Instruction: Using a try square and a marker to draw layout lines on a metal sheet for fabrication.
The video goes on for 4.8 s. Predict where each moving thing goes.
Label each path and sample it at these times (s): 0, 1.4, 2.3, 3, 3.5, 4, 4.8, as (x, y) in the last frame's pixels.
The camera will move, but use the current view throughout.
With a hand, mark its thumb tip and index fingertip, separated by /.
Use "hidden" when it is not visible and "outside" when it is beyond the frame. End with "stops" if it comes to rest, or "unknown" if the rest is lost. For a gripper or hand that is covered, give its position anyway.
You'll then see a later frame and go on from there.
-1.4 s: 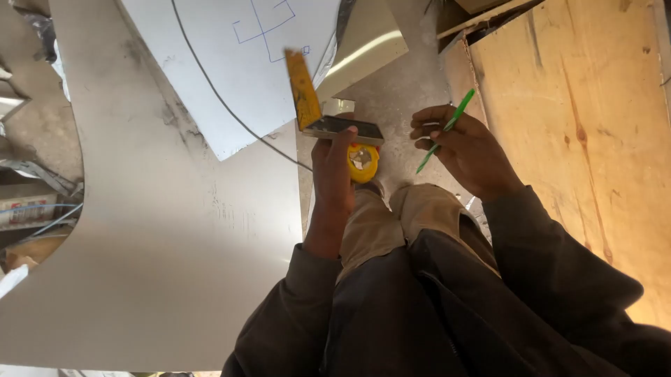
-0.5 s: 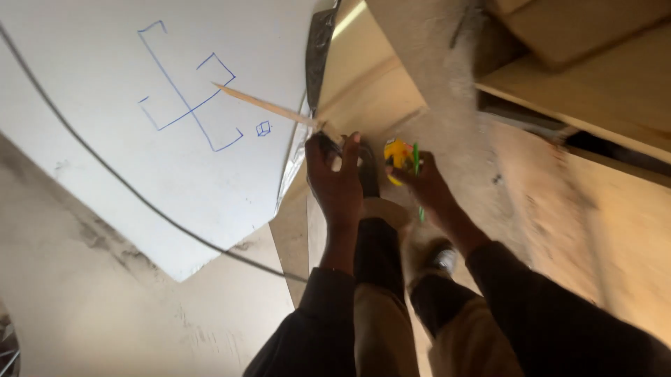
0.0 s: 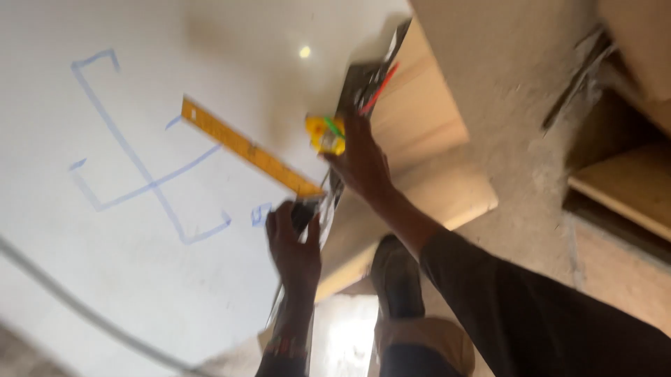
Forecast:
yellow try square with black handle: (275, 171) (432, 166) (446, 195) (446, 195) (446, 195) (446, 195) (447, 181)
green pen: (333, 128) (477, 221) (490, 245) (480, 240) (464, 236) (375, 210) (232, 262)
marker with blue cap: hidden (446, 200) (444, 281) (447, 270) (439, 266) (317, 250) (541, 248)
left hand: (317, 217)/(294, 205) (457, 206)/(460, 204) (441, 285)/(431, 266) (424, 281)/(427, 267) (417, 278)/(420, 266) (336, 262)/(331, 253) (424, 229)/(429, 206)
right hand: (325, 154)/(338, 109) (461, 232)/(458, 195) (495, 295)/(485, 261) (466, 276)/(459, 260) (457, 272)/(450, 257) (381, 228)/(372, 218) (562, 234)/(540, 240)

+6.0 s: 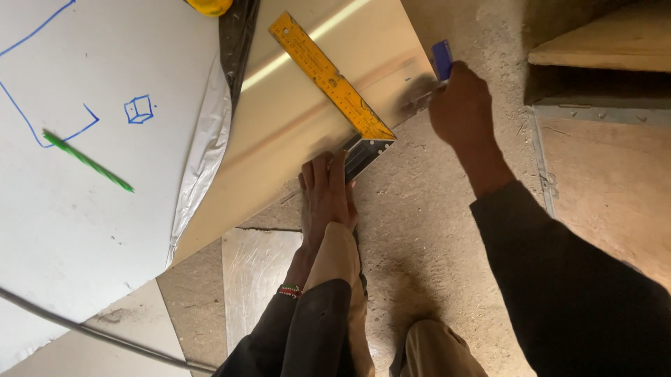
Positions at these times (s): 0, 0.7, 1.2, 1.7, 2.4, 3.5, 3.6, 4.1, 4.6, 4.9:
yellow try square with black handle: (349, 103) (320, 110) (309, 119) (319, 119) (310, 122) (392, 155) (394, 139) (399, 93) (401, 70) (401, 67)
marker with blue cap: (441, 73) (435, 80) (450, 62) (419, 140) (418, 146) (434, 148) (442, 147) (444, 168) (447, 143) (446, 142)
left hand: (350, 184)/(345, 153) (324, 190)/(315, 157) (323, 200)/(310, 153) (313, 185)/(305, 173) (309, 184)/(297, 174) (346, 234)/(343, 199) (367, 225)/(361, 193) (390, 175)/(381, 154) (396, 152)/(403, 125) (390, 158)/(409, 131)
right hand: (445, 89)/(444, 82) (444, 103)/(441, 89) (446, 78)/(459, 75) (416, 122)/(413, 120) (413, 128)/(419, 128) (417, 142)/(418, 128) (416, 142)/(416, 126) (427, 144)/(422, 138) (424, 124)/(424, 121) (421, 125)/(420, 127)

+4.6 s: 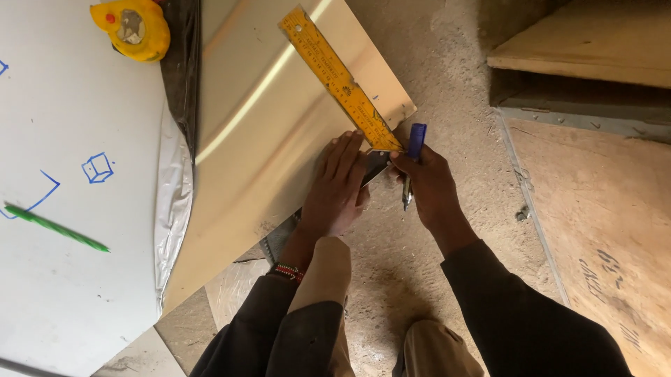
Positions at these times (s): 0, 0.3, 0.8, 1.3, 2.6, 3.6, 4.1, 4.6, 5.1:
yellow try square with black handle: (354, 105) (352, 103) (353, 104) (351, 104) (350, 104) (349, 105) (350, 104) (351, 105) (373, 95)
marker with blue cap: (412, 165) (411, 165) (416, 165) (458, 103) (421, 102) (450, 145) (404, 84) (425, 97) (466, 108)
left hand: (364, 180)/(366, 155) (360, 185)/(374, 159) (363, 184)/(374, 158) (360, 185)/(371, 159) (362, 185)/(371, 158) (359, 185)/(370, 157) (363, 187)/(372, 156) (360, 185)/(371, 158) (378, 175)/(387, 144)
right hand: (386, 151)/(388, 144) (384, 153)/(384, 152) (391, 152)/(389, 145) (465, 90)/(443, 89) (415, 99)/(410, 88) (433, 146)/(435, 138) (390, 86)/(391, 69) (420, 97)/(417, 83) (466, 108)/(462, 92)

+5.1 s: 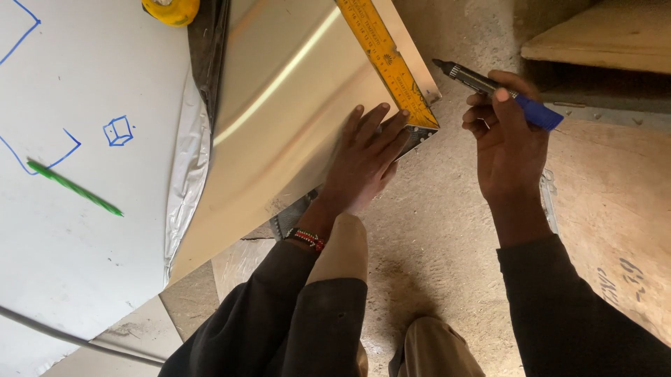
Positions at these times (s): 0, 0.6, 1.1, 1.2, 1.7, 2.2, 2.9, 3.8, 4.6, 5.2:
yellow try square with black handle: (398, 79) (406, 78) (398, 73) (395, 72) (393, 66) (404, 73) (426, 66) (425, 58) (418, 49) (423, 54)
marker with blue cap: (498, 94) (474, 81) (426, 79) (419, 73) (412, 83) (489, 116) (517, 114) (488, 102) (448, 65) (462, 95)
left hand: (396, 162)/(409, 130) (402, 154)/(413, 128) (402, 151)/(408, 128) (400, 155)/(407, 127) (398, 153)/(406, 127) (399, 153)/(410, 131) (416, 140)/(429, 114) (415, 138)/(434, 113) (418, 133)/(429, 111) (416, 138)/(430, 114)
right hand: (498, 93)/(495, 78) (470, 81)/(469, 67) (410, 80)/(410, 63) (402, 76)/(403, 55) (397, 85)/(396, 66) (472, 113)/(475, 97) (503, 112)/(505, 96) (476, 101)/(476, 85) (431, 69)/(430, 50) (448, 101)/(447, 93)

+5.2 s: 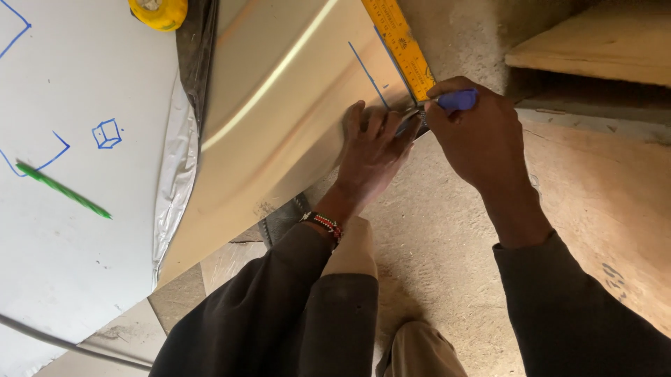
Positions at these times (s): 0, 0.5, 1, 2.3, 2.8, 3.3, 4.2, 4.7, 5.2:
yellow try square with black handle: (411, 61) (440, 2) (402, 50) (406, 96) (402, 104) (407, 113) (410, 122) (409, 122) (402, 125)
marker with blue cap: (448, 102) outside (569, 210) (526, 159) (524, 159) (513, 157) (501, 148) (454, 127) (432, 115)
left hand: (406, 143)/(418, 119) (376, 63)/(355, 35) outside (434, 31)/(442, 34) (431, 69)/(447, 46) (427, 87)/(450, 60) (428, 91)/(453, 67) (424, 79)/(454, 67) (423, 79)/(453, 69)
right hand: (434, 107)/(433, 99) outside (543, 212)/(554, 198) (508, 155)/(512, 147) (507, 157)/(512, 145) (496, 153)/(501, 141) (486, 144)/(488, 129) (438, 123)/(443, 110) (413, 110)/(429, 94)

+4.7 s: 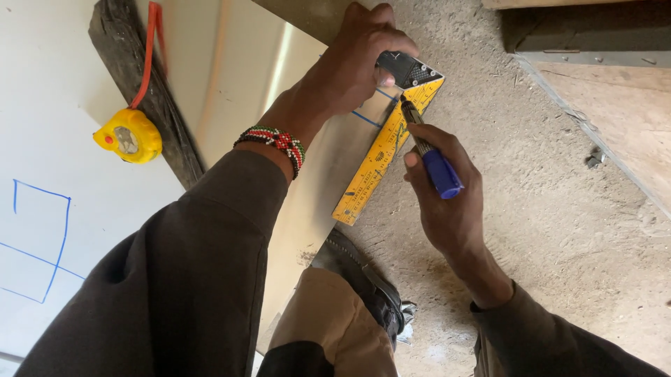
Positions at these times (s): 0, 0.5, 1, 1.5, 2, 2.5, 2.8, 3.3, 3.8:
yellow try square with black handle: (394, 130) (389, 136) (394, 130) (391, 133) (377, 121) (369, 117) (371, 120) (366, 123) (366, 122)
marker with blue cap: (430, 149) (401, 144) (362, 182) (345, 221) (352, 212) (355, 200) (362, 187) (373, 150) (371, 129)
left hand: (390, 79)/(416, 54) (390, 80)/(416, 56) (387, 79)/(416, 56) (390, 79)/(413, 59) (368, 66)/(392, 45) (355, 60)/(379, 41) (359, 59)/(383, 40) stops
right hand: (409, 156)/(412, 131) (378, 150)/(391, 121) (336, 191)/(352, 155) (322, 232)/(334, 202) (325, 219)/(331, 188) (328, 206)/(333, 173) (335, 193)/(341, 164) (348, 162)/(362, 123) (345, 139)/(363, 100)

